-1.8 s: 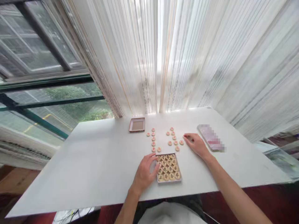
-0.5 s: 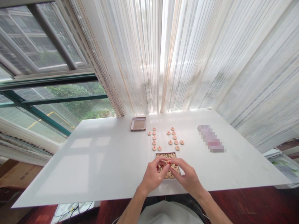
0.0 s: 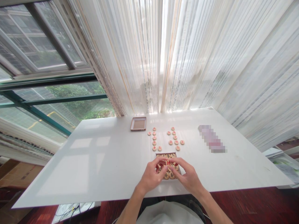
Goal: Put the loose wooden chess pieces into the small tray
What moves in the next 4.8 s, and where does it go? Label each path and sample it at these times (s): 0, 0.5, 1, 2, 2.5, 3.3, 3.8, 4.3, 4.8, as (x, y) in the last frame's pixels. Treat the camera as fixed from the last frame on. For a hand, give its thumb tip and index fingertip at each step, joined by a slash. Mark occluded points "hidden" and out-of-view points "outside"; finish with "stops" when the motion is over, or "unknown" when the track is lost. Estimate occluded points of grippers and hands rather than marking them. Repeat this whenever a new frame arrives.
round wooden chess piece with red general character: (168, 162) (168, 163) (172, 159) (174, 158) (174, 162) (159, 157) stops
left hand: (169, 166)/(169, 159) (167, 167)/(169, 162) (158, 164)/(161, 161) (157, 163)/(159, 158) stops
right hand: (172, 167)/(168, 161) (172, 164)/(169, 161) (174, 162)/(172, 156) (176, 161)/(173, 157) (176, 163)/(176, 162) (163, 156)/(160, 154) (160, 158)/(159, 158) (160, 156)/(161, 160) (161, 159)/(159, 160)

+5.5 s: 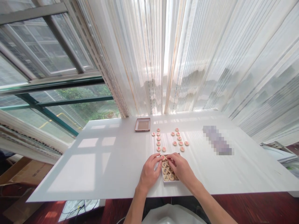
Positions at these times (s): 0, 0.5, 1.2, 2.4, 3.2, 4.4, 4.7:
round wooden chess piece with red character: (187, 143) (187, 143) (187, 143) (181, 151) (179, 154) (170, 136) (169, 139)
left hand: (160, 162)/(165, 158) (160, 162)/(164, 159) (161, 162)/(164, 158) (163, 161)/(164, 156) (164, 160)/(165, 156) (168, 137)/(168, 135) (169, 140)/(168, 138)
right hand: (169, 159)/(165, 159) (188, 153)/(185, 152) (188, 145)/(187, 144) (182, 155)/(179, 150) (180, 157)/(177, 154) (170, 139)/(170, 133) (171, 143)/(170, 138)

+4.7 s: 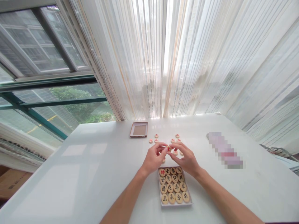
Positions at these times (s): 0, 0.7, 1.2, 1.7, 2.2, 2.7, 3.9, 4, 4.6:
left hand: (169, 149)/(168, 147) (168, 153)/(170, 149) stops

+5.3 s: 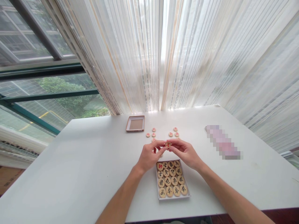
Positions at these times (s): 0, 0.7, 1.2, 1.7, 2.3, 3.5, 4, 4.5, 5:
left hand: (167, 148)/(167, 143) (166, 166)/(162, 159) (164, 166)/(160, 163) (163, 166)/(160, 163) (163, 166)/(160, 163) (166, 150)/(166, 147) (166, 151)/(166, 146) (167, 152)/(168, 148) (165, 158)/(165, 153)
right hand: (170, 148)/(167, 141) (173, 145)/(172, 142) (171, 147)/(172, 144) (171, 147)/(169, 141) (171, 145)/(171, 143) (168, 152)/(166, 145) (169, 150)/(165, 144) (170, 148)/(167, 147) (170, 150)/(171, 147)

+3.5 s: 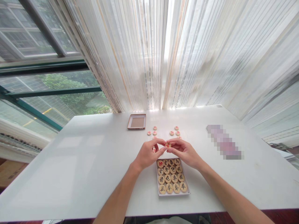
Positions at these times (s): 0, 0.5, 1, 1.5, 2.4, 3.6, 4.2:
round wooden chess piece with red character: (168, 146) (167, 147) (168, 147) (169, 147) (165, 162) stops
left hand: (167, 148)/(167, 145) (167, 149)/(167, 144) (168, 150)/(169, 147) (166, 156)/(166, 152) (163, 164)/(163, 162) (162, 162)/(163, 162) (155, 142)/(157, 142)
right hand: (169, 150)/(167, 143) (170, 148)/(167, 143) (171, 147)/(168, 145) (171, 148)/(172, 145) (165, 163)/(167, 164) (169, 165)/(167, 163) (183, 138)/(180, 136)

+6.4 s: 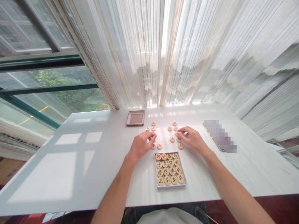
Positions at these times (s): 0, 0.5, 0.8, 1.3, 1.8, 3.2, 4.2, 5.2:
round wooden chess piece with red character: (148, 129) (148, 129) (148, 129) (148, 129) (148, 129) (147, 129) (167, 141) (166, 139)
left hand: (155, 137)/(156, 137) (154, 137)/(156, 137) (156, 139)/(157, 138) (151, 137)/(155, 134) (146, 131)/(148, 132) (147, 131)/(147, 127) (168, 145)/(167, 140) (166, 143)/(167, 137)
right hand: (179, 133)/(178, 133) (181, 133)/(179, 132) (179, 133)/(178, 132) (180, 134)/(176, 132) (182, 132)/(179, 130) (177, 135)/(173, 134) (169, 140)/(168, 139) (169, 141)/(168, 137)

